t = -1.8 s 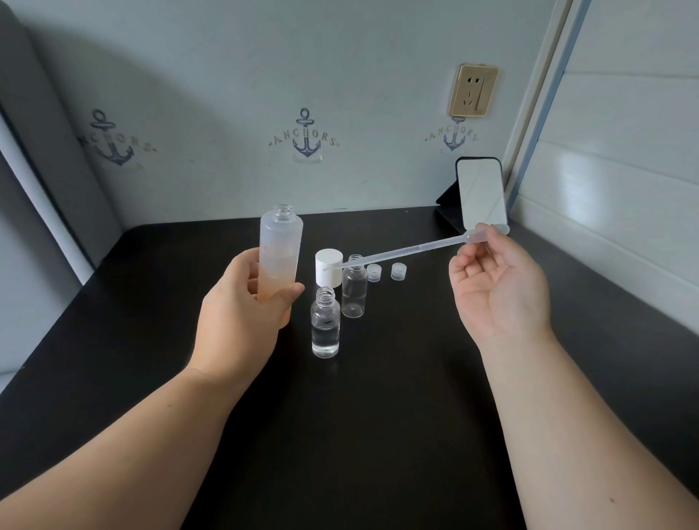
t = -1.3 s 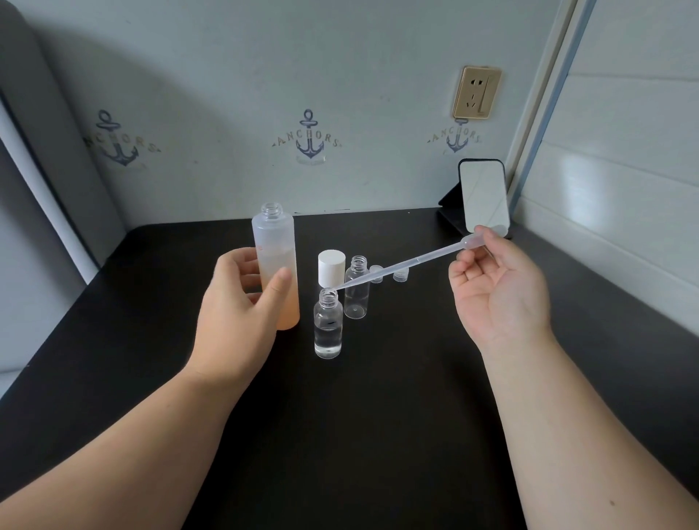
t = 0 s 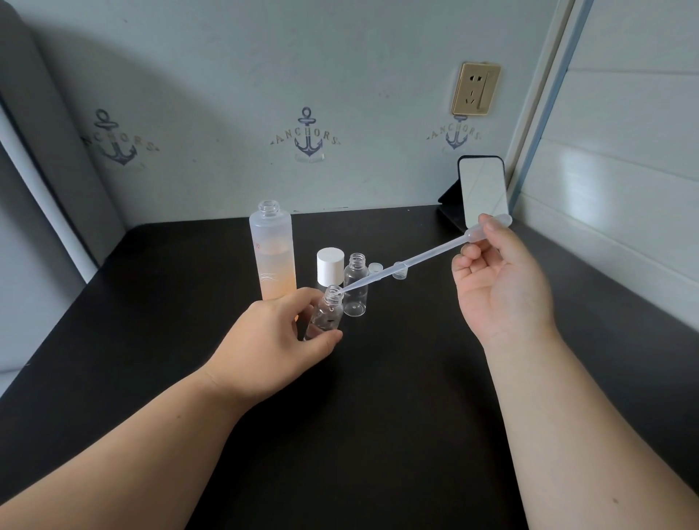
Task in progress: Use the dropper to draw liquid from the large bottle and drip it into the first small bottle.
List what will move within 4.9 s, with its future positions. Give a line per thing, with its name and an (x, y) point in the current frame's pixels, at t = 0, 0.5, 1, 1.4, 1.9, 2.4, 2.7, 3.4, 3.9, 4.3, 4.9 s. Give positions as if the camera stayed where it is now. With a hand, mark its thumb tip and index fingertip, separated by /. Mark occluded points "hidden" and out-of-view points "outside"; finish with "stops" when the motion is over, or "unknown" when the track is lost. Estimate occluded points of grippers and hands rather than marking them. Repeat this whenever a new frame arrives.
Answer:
large frosted orange-tinted bottle: (274, 263) (274, 263) (274, 263) (274, 263) (274, 263) (274, 263) (274, 263) (291, 261) (298, 268) (307, 274) (313, 278)
plastic dropper: (424, 256) (423, 256) (422, 256) (423, 257) (417, 251) (418, 247) (412, 242) (419, 224) (415, 240) (395, 247) (374, 257)
left hand: (337, 334)/(330, 313) (338, 333)/(330, 314) (336, 331)/(328, 314) (337, 333)/(330, 316) (341, 334)/(329, 322) (267, 265)/(239, 244) (295, 277)/(271, 255) (296, 285)/(289, 258) (291, 293)/(279, 250) (299, 297)/(290, 254) (305, 299)/(294, 255)
right hand: (476, 224)/(480, 228) (474, 224)/(476, 229) (473, 228)/(474, 224) (471, 230)/(475, 220) (476, 229)/(473, 227) (476, 230)/(470, 228) (473, 230)/(467, 231) (483, 224)/(475, 225) (471, 231)/(473, 225) (443, 236)/(446, 231) (415, 248)/(413, 239)

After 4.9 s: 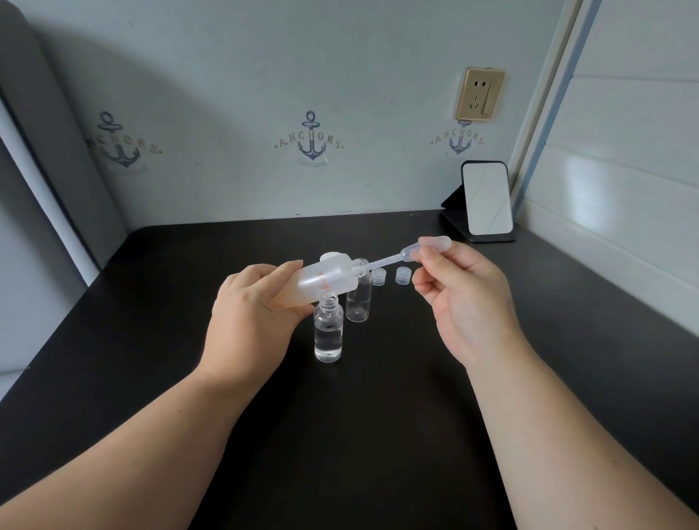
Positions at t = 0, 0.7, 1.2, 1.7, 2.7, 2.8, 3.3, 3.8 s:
large frosted orange-tinted bottle: (317, 283) (306, 276) (283, 261) (273, 266) stops
plastic dropper: (378, 263) (410, 245) (424, 240) (424, 260) stops
left hand: (308, 304)/(298, 259) (299, 300)/(284, 257) (297, 280)/(277, 256) (301, 282)/(263, 254) (338, 341)/(331, 332) (337, 341)/(334, 332) (338, 340)/(338, 329) (340, 340)/(342, 326)
right hand: (420, 254)/(418, 245) (469, 239)/(466, 235) (488, 234)/(481, 234) (482, 236)/(479, 234) (486, 230)/(484, 227) (486, 230)/(484, 222) (479, 232)/(480, 228) (478, 235)/(478, 228)

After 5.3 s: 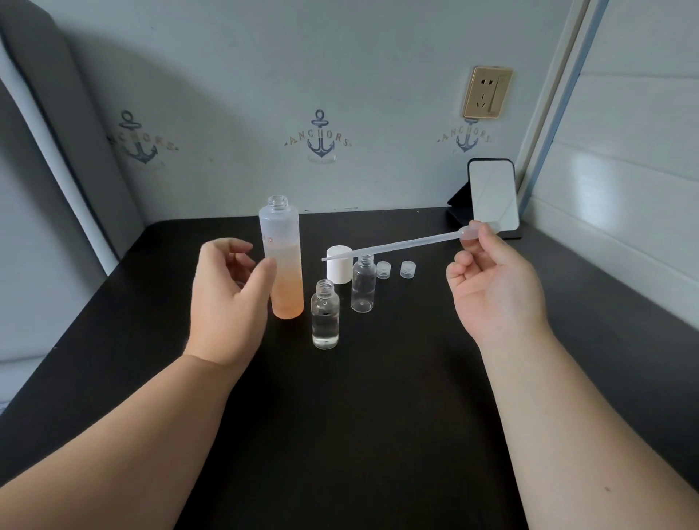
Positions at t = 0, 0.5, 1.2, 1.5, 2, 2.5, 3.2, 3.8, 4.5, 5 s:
large frosted orange-tinted bottle: (283, 258) (286, 253) (299, 260) (307, 267) (317, 275) (316, 273) (303, 262) (282, 256) stops
plastic dropper: (413, 243) (411, 228) (424, 227) (413, 240) (384, 257) (384, 251) (416, 233) (420, 246) stops
left hand: (269, 258)/(255, 244) (302, 273)/(291, 253) (299, 283)/(295, 248) (300, 290)/(295, 247) (303, 295)/(304, 253) (305, 293)/(302, 250) (301, 285)/(287, 241) (306, 274)/(282, 249) (267, 276)/(277, 271) (341, 326)/(332, 314)
right hand: (471, 230)/(464, 229) (475, 228)/(464, 226) (482, 226)/(482, 222) (467, 231)/(470, 225) (428, 244)/(427, 236) (431, 242)/(427, 235) (476, 229)/(472, 229) (480, 234)/(474, 232) (474, 227)/(473, 227) (475, 228)/(473, 219)

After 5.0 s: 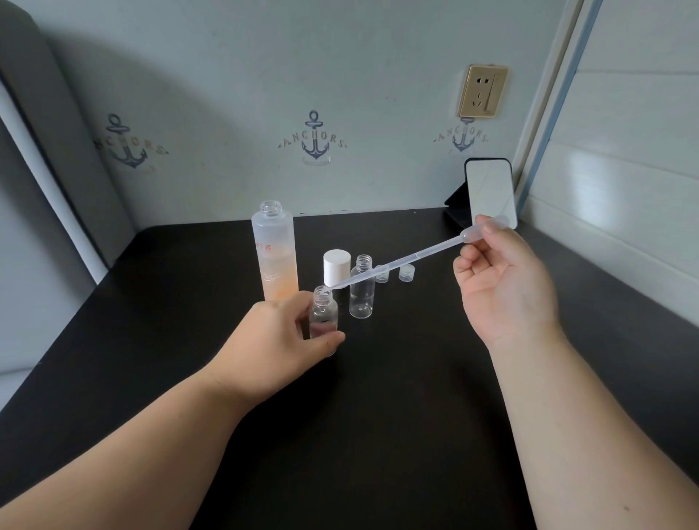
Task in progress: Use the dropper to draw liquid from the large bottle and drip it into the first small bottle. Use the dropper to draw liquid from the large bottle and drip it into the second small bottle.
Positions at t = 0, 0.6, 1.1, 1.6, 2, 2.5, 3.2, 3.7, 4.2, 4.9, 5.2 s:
plastic dropper: (421, 255) (423, 255) (421, 256) (421, 258) (421, 260) (421, 258) (422, 253) (417, 242) (421, 241) (440, 226) (446, 224)
small clear bottle: (323, 318) (324, 314) (324, 313) (324, 314) (326, 315) (328, 319) (327, 314) (327, 298) (332, 288) (339, 285) (339, 285)
left hand: (340, 334)/(330, 322) (335, 331)/(336, 308) (335, 331)/(332, 313) (336, 332)/(334, 313) (338, 332)/(330, 316) (344, 332)/(333, 321) (344, 329)/(331, 317) (343, 311)/(321, 301) (348, 298)/(324, 292) (369, 272)/(358, 250) (391, 273)/(373, 250)
right hand: (477, 231)/(475, 221) (478, 230)/(476, 222) (473, 232)/(473, 226) (471, 233)/(474, 225) (473, 233)/(477, 222) (472, 234)/(474, 222) (480, 233)/(473, 226) (478, 238)/(471, 235) (478, 237)/(471, 236) (491, 235)/(487, 233) (497, 237)/(492, 233)

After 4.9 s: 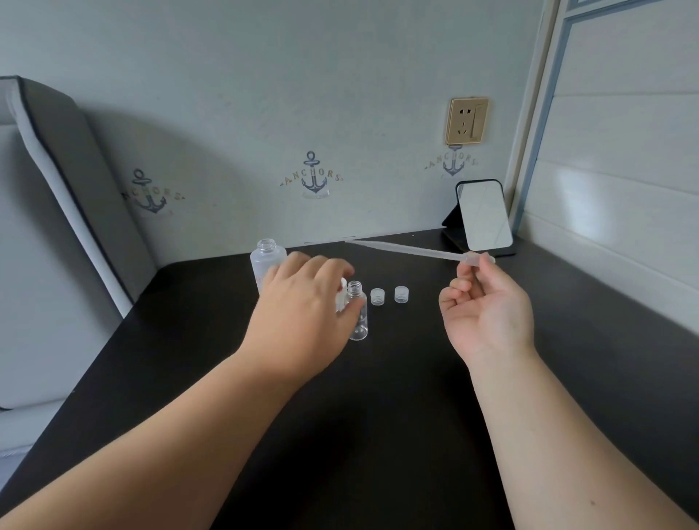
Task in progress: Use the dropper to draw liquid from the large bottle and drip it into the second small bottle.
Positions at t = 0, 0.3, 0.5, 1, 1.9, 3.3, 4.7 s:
large frosted orange-tinted bottle: (268, 270) (268, 270) (268, 270) (268, 270) (268, 270) (286, 290) (313, 309)
plastic dropper: (422, 251) (427, 249) (427, 249) (422, 251) (391, 263) (398, 258) (357, 295)
small clear bottle: (357, 311) (361, 320) (359, 323) (341, 342) (318, 357) stops
left hand: (355, 297)/(344, 278) (379, 296)/(364, 276) (373, 297)/(363, 282) (359, 336)/(349, 290) (337, 368)/(320, 336) (294, 316)/(286, 297) (293, 333)/(296, 293)
right hand: (469, 257)/(464, 255) (475, 258)/(468, 255) (475, 258)/(468, 256) (472, 260)/(467, 257) (439, 261)/(430, 264) (455, 255)/(445, 256) (390, 285)/(391, 279)

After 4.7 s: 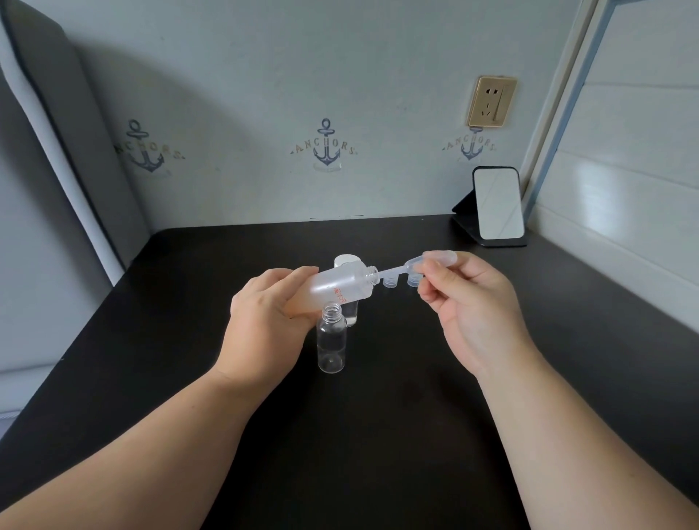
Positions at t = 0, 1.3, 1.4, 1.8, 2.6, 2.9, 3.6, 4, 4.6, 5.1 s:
large frosted orange-tinted bottle: (330, 287) (288, 265) (282, 265) (287, 270) stops
plastic dropper: (384, 274) (436, 248) (430, 256) (426, 269) (429, 267) (430, 271) (432, 269) (432, 269) (431, 263) (428, 259)
small clear bottle: (331, 340) (331, 340) (331, 340) (331, 340) (328, 320) (328, 323) (328, 322) (328, 321) (331, 325) (333, 330)
left hand: (308, 311)/(313, 268) (300, 285)/(287, 271) (301, 284)/(279, 262) (300, 282)/(273, 257) (345, 338)/(335, 326) (343, 339)/(335, 323) (344, 337)/(336, 322) (343, 337)/(335, 326) (351, 342)/(327, 339) (274, 276)/(288, 281)
right hand: (422, 266)/(423, 260) (496, 244)/(492, 241) (493, 244)/(488, 241) (483, 245)/(479, 241) (485, 243)/(485, 244) (483, 247)/(485, 245) (485, 249)/(488, 241) (483, 250)/(490, 239) (489, 246)/(482, 238) (489, 252)/(478, 241)

